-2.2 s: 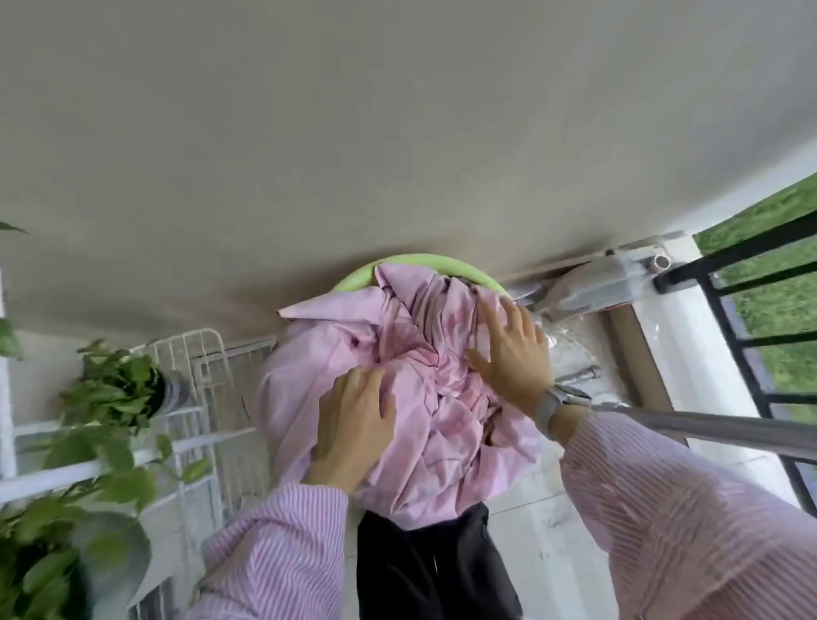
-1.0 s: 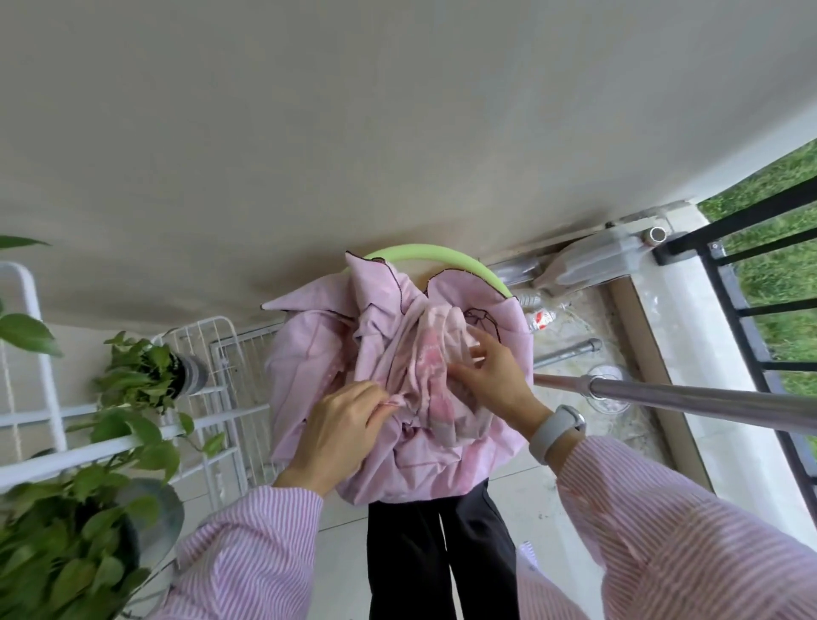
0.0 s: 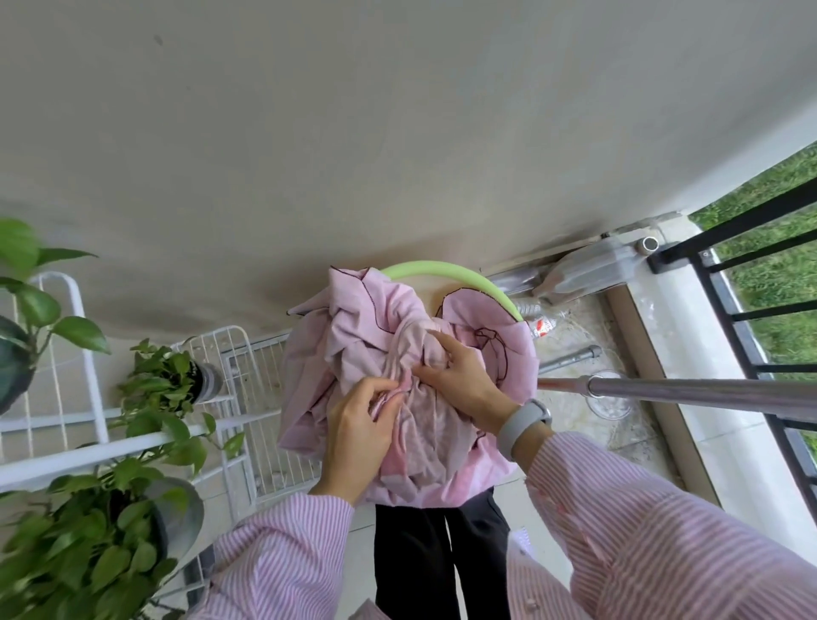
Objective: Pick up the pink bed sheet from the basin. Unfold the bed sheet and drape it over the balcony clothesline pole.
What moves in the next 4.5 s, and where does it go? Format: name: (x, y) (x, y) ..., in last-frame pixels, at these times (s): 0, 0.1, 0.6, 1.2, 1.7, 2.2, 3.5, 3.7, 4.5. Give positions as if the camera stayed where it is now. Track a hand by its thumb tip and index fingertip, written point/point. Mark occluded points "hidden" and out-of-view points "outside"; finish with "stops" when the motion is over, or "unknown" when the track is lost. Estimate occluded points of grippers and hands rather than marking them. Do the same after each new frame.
left hand: (402, 394)/(397, 384) (410, 400)/(389, 376) (421, 379)/(388, 335) unknown
right hand: (413, 368)/(421, 331) (428, 379)/(419, 355) (446, 371)/(434, 353) unknown

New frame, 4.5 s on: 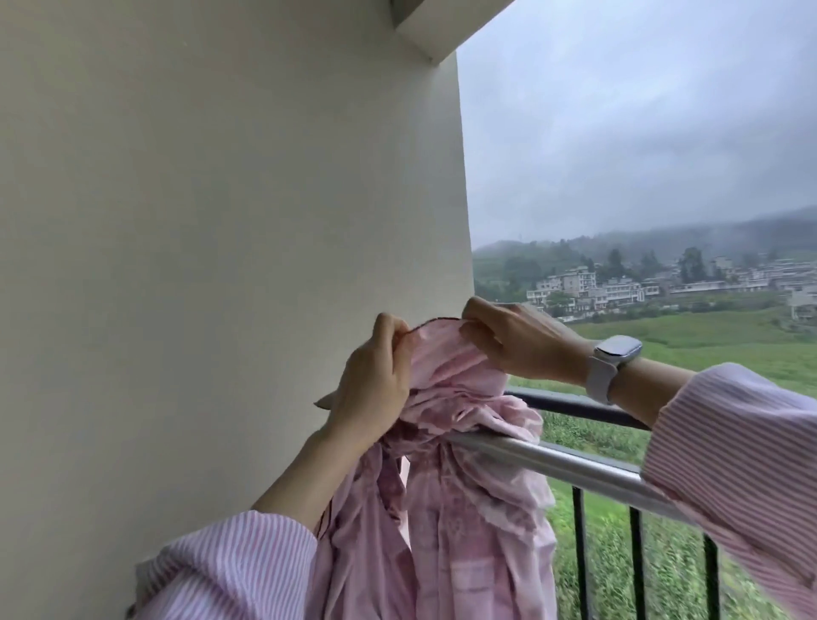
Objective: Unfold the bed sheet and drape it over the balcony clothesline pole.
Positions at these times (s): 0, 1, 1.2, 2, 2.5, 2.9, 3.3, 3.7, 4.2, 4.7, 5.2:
pink patterned bed sheet: (434, 486) hidden hidden hidden outside hidden hidden hidden hidden outside outside
left hand: (418, 330)/(407, 339) outside unknown
right hand: (462, 319)/(467, 324) outside unknown

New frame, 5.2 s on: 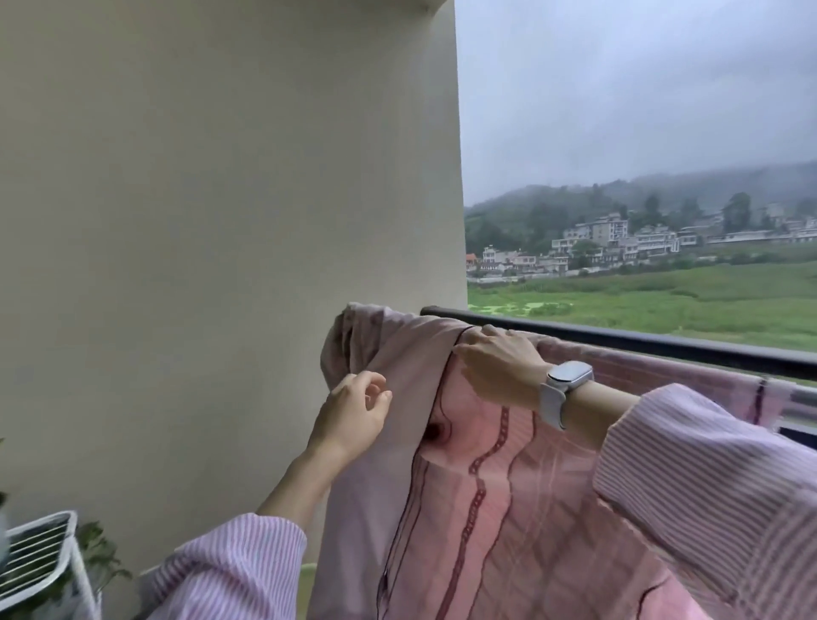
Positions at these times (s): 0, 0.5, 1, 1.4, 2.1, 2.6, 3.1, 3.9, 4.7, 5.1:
pink patterned bed sheet: (485, 479) (462, 425) (394, 391) (369, 367) (367, 368) (413, 379) (417, 387) (413, 387) (380, 380) (381, 376)
left hand: (386, 388)/(385, 377) (429, 360)/(426, 342) (365, 295)/(373, 312) (333, 280)/(333, 275) (352, 276)/(355, 282) (409, 282)/(411, 285) (401, 281)/(399, 290) (388, 303)/(382, 318) (337, 289)/(342, 304) (333, 291)/(336, 304)
right hand: (466, 361)/(456, 349) (466, 350)/(464, 324) (412, 310)/(413, 307) (356, 294)/(357, 293) (406, 306)/(403, 310) (480, 286)/(483, 262) (454, 309)/(450, 308) (389, 311)/(406, 316) (358, 305)/(363, 304) (355, 312)/(364, 306)

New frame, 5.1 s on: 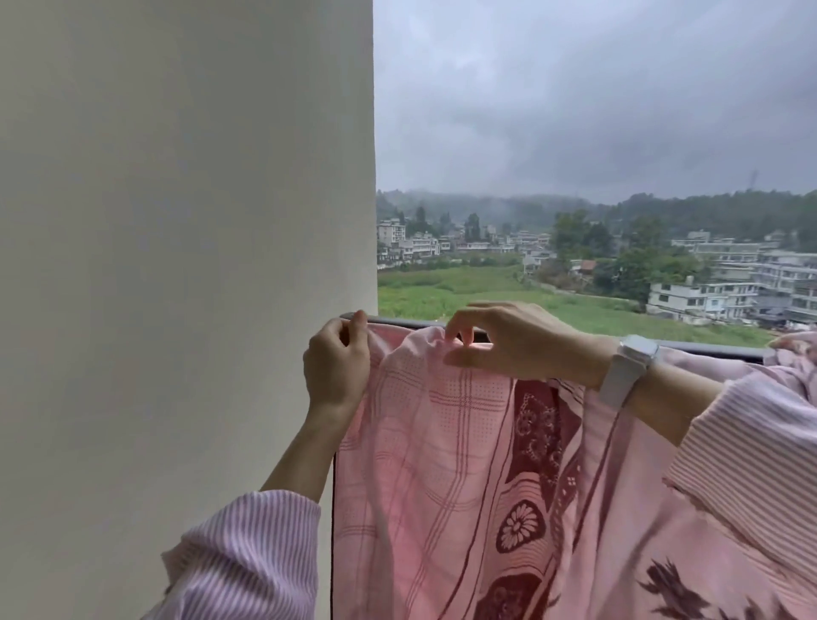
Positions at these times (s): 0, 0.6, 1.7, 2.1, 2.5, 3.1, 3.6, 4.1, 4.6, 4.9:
pink patterned bed sheet: (594, 499) (651, 512) (691, 545) (791, 550) outside outside hidden hidden hidden hidden
left hand: (358, 306)/(363, 336) (444, 305)/(424, 333) (587, 359)/(575, 333) outside outside outside outside unknown
right hand: (445, 353)/(444, 337) (529, 356)/(556, 371) (665, 375)/(648, 338) outside outside outside unknown

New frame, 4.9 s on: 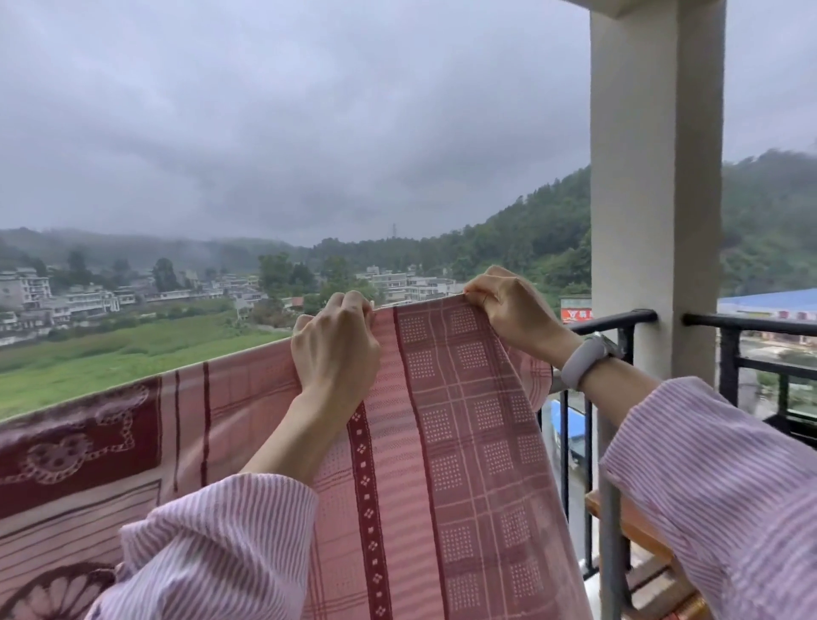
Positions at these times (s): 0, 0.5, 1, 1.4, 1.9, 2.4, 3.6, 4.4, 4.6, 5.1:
pink patterned bed sheet: (306, 473) (438, 462) (564, 517) (587, 497) (684, 533) (669, 507) (611, 511) (618, 507) (623, 506) (636, 503)
left hand: (361, 307)/(365, 304) (461, 328)/(462, 326) (631, 388)/(597, 367) (636, 381)/(604, 385) (652, 368)/(625, 377) (615, 362)/(622, 362) (636, 419)/(664, 434) (645, 438)/(649, 452) (657, 405)/(649, 415) (648, 424)/(653, 433)
right hand: (467, 290)/(462, 299) (533, 327)/(524, 328) (621, 377)/(589, 352) (610, 367)/(592, 364) (594, 362)/(609, 355) (580, 350)/(600, 345) (544, 437)/(559, 437) (541, 423)/(549, 423) (550, 463)/(560, 464) (593, 456)/(569, 436)

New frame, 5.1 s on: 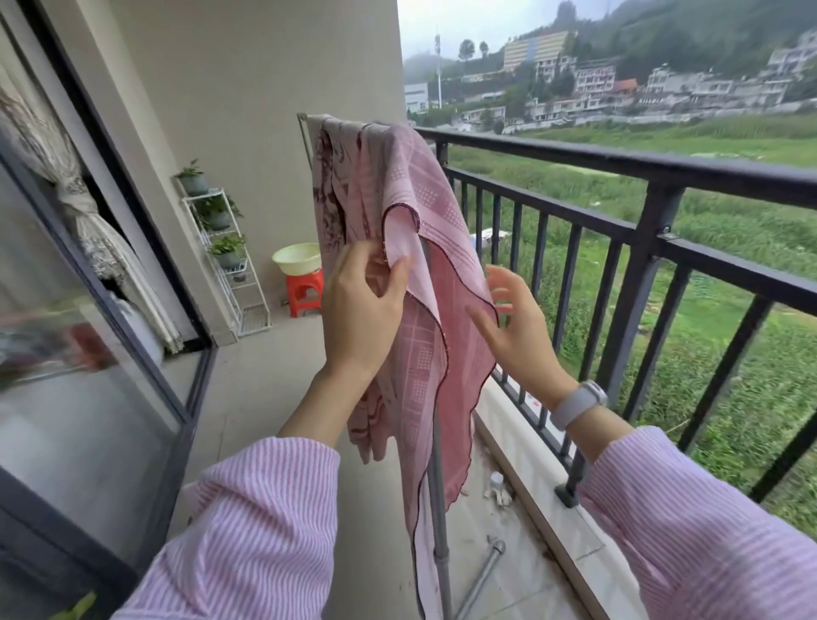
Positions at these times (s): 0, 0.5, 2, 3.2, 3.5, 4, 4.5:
pink patterned bed sheet: (389, 313) (366, 290) (366, 290) (267, 144) (261, 144) (255, 134) (263, 126)
left hand: (400, 254)/(389, 259) (392, 306)/(393, 265) (241, 167)/(244, 160) (302, 120)/(304, 117) (293, 111)/(297, 108) (287, 99)/(288, 99) (300, 90)/(301, 89)
right hand: (468, 304)/(481, 270) (453, 302)/(456, 258) (276, 164)/(274, 151) (298, 123)/(299, 124) (284, 113)/(284, 114) (277, 109)/(277, 109) (289, 100)/(291, 101)

